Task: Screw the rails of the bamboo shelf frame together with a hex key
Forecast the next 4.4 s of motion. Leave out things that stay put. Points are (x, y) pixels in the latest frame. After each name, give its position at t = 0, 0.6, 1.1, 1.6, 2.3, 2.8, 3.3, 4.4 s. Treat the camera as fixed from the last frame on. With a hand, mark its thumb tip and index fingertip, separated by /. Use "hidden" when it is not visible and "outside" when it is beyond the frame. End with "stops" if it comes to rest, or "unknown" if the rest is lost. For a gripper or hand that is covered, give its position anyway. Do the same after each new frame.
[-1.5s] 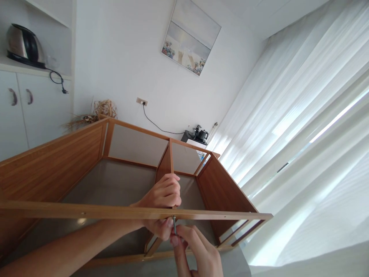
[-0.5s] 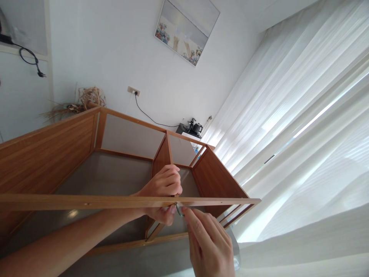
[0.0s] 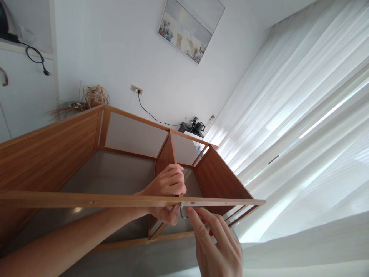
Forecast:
right hand: (202, 224)/(189, 210) (206, 222)/(190, 208) (184, 225)/(178, 221) (184, 226)/(179, 228) (196, 225)/(186, 216) (192, 225)/(186, 217) (184, 230)/(180, 228) (188, 224)/(184, 227)

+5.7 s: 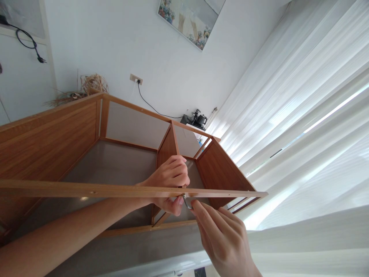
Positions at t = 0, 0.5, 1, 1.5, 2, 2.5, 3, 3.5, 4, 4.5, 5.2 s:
right hand: (205, 216)/(192, 205) (200, 215)/(192, 209) (191, 219)/(186, 214) (196, 216)/(189, 209) (206, 217)/(194, 205) (210, 215)/(196, 204) (184, 218)/(182, 225) (195, 214)/(187, 211) (202, 213)/(191, 211) (191, 213)/(189, 226) (197, 213)/(190, 221)

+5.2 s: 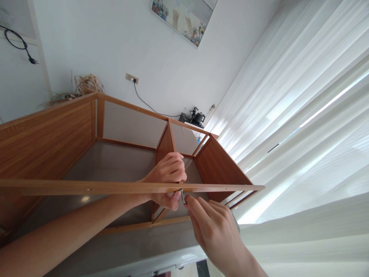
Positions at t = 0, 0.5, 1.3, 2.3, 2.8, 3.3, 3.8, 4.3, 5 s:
right hand: (195, 207)/(188, 215) (197, 206)/(190, 213) (196, 205)/(192, 218) (202, 208)/(189, 205) (200, 207)/(192, 216) (187, 213)/(181, 212) (207, 208)/(192, 212) (187, 210)/(187, 223) (193, 207)/(188, 214)

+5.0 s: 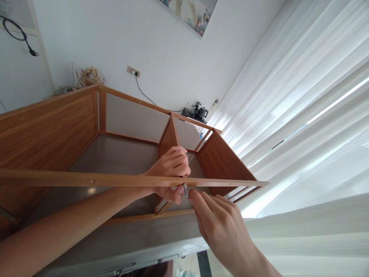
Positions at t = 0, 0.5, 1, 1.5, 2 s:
right hand: (196, 201)/(191, 208) (210, 203)/(195, 196) (188, 200)/(184, 212) (200, 201)/(192, 211) (216, 205)/(201, 208)

